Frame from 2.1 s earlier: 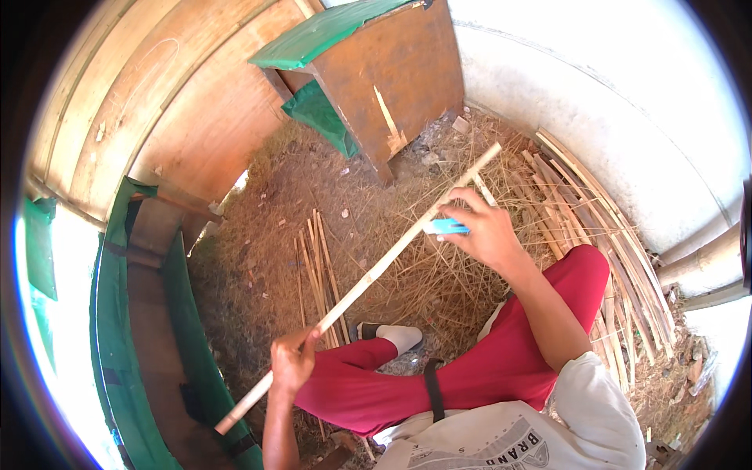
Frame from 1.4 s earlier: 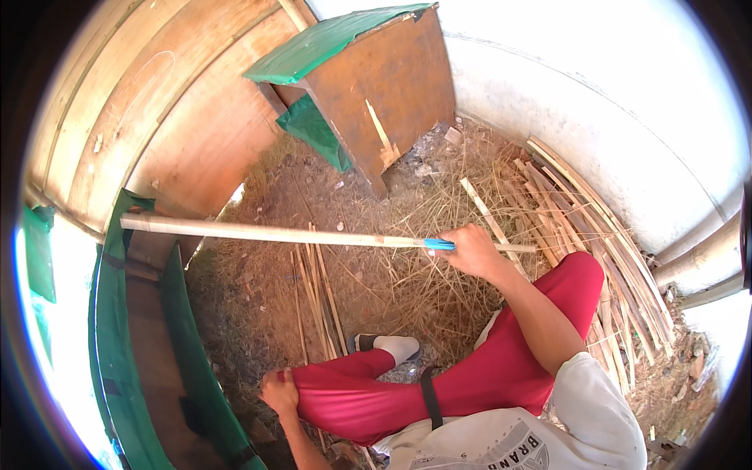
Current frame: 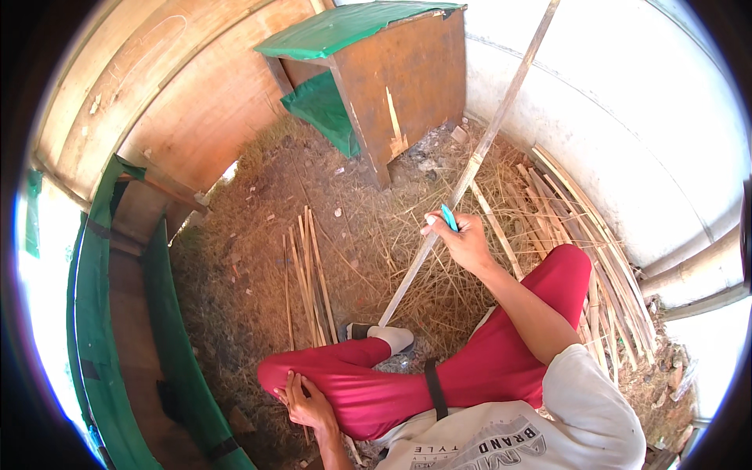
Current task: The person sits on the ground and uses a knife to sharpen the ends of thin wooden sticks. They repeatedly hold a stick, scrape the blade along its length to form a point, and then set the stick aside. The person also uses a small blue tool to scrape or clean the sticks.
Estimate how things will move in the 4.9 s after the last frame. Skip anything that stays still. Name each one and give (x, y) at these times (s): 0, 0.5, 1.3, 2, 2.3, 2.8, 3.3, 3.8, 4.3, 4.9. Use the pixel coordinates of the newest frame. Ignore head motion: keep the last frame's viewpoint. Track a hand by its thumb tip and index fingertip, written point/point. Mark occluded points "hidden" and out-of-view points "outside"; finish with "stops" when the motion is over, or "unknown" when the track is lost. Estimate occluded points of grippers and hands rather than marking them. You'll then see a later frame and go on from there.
long flat bamboo strip: (476, 161) (462, 173) (425, 176) (418, 221) (419, 229) (412, 251) (411, 269) (424, 277) (426, 273) (433, 266)
blue utility knife: (450, 220) (429, 244) (409, 259) (426, 266) (433, 272) (429, 262) (428, 269) (436, 267) (436, 260) (447, 261)
left hand: (301, 381)/(298, 378) (323, 364)/(295, 354) (398, 338)/(385, 318) (411, 343)/(418, 342) (406, 349)/(414, 350) (405, 353)/(413, 359) (409, 355)/(411, 364) (416, 366)/(413, 374) (415, 366)/(409, 372) (404, 372)/(401, 371)
right hand: (432, 220)/(427, 222) (411, 238)/(416, 253) (392, 251)/(397, 259) (402, 272)/(412, 282) (408, 282)/(419, 277) (422, 277)/(427, 270) (422, 285)/(431, 275) (435, 277)/(440, 265) (437, 269)/(444, 260) (446, 275)/(448, 265)

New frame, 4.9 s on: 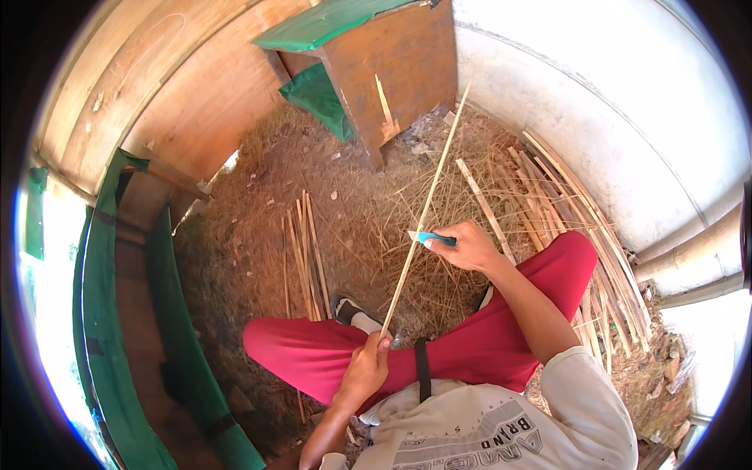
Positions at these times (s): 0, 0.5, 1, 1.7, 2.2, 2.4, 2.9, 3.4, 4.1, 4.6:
long flat bamboo strip: (416, 239) (426, 250) (424, 247) (406, 211) (399, 198) (391, 211) (274, 183) (269, 183) (273, 131) (341, 121)
blue utility knife: (436, 239) (447, 249) (449, 242) (462, 207) (480, 252) (470, 335) (471, 358) stops
left hand: (387, 341)/(386, 341) (366, 353)/(373, 356) (339, 326)/(341, 327) (336, 330)/(348, 344) (331, 319)/(339, 328) (300, 311)/(300, 311) (167, 264)/(155, 269) (116, 201)/(93, 203) (144, 30)/(113, 35) (244, 1)/outside
right hand: (428, 247)/(431, 239) (439, 262)/(438, 250) (443, 253)/(440, 247) (448, 220)/(445, 213) (473, 270)/(471, 249) (476, 345)/(471, 318) (554, 316)/(555, 312) (521, 367)/(531, 361) (529, 370)/(533, 369) (533, 370)/(531, 374)

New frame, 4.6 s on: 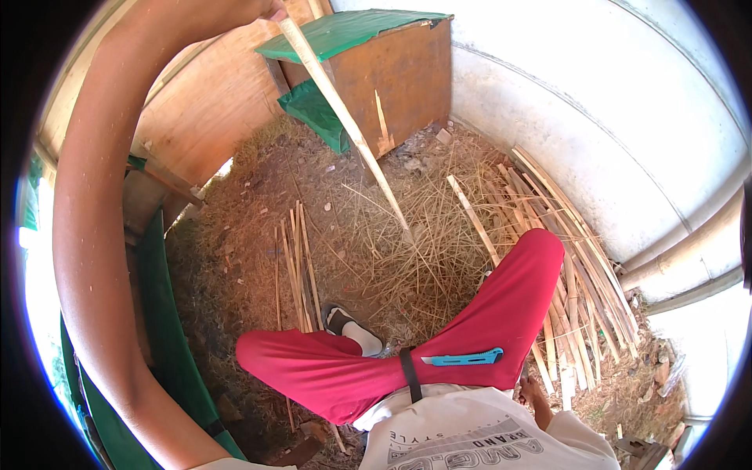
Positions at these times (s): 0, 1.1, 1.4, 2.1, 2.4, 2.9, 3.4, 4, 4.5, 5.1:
long flat bamboo strip: (353, 132) (330, 138) (345, 125) (382, 111) (376, 114) (375, 115) (397, 109) (397, 117) (387, 121) (366, 125)
steel machete: hidden (575, 315) (624, 217) (399, 56) (390, 78) (376, 106) (397, 104) (401, 72) (399, 169) (396, 190)
left hand: (274, 11)/outside outside unknown
right hand: (521, 377)/(520, 382) (594, 343)/(595, 347) (626, 279)/(615, 290) (430, 85)/(423, 96) (396, 119)/(400, 121) (418, 148)/(417, 160) (425, 143)/(425, 161) (432, 118)/(432, 141) (424, 207)/(428, 221) (415, 226)/(420, 235)

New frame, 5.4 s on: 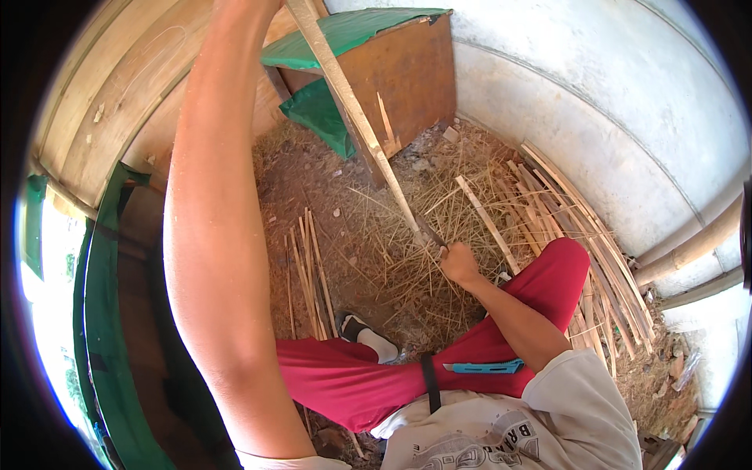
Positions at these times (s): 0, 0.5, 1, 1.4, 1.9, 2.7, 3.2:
long flat bamboo strip: (370, 139) (356, 141) (341, 144) (330, 147) (350, 148) (382, 138) (382, 139)
steel machete: (428, 229) (430, 235) (438, 252) (490, 242) (519, 143) (394, 87) (393, 113)
right hand: (442, 248)/(448, 261) (445, 262)/(449, 269) (453, 266)/(460, 282) (531, 258)/(537, 269) (564, 221)/(539, 225) (418, 150)/(420, 164) (424, 170)/(422, 188)

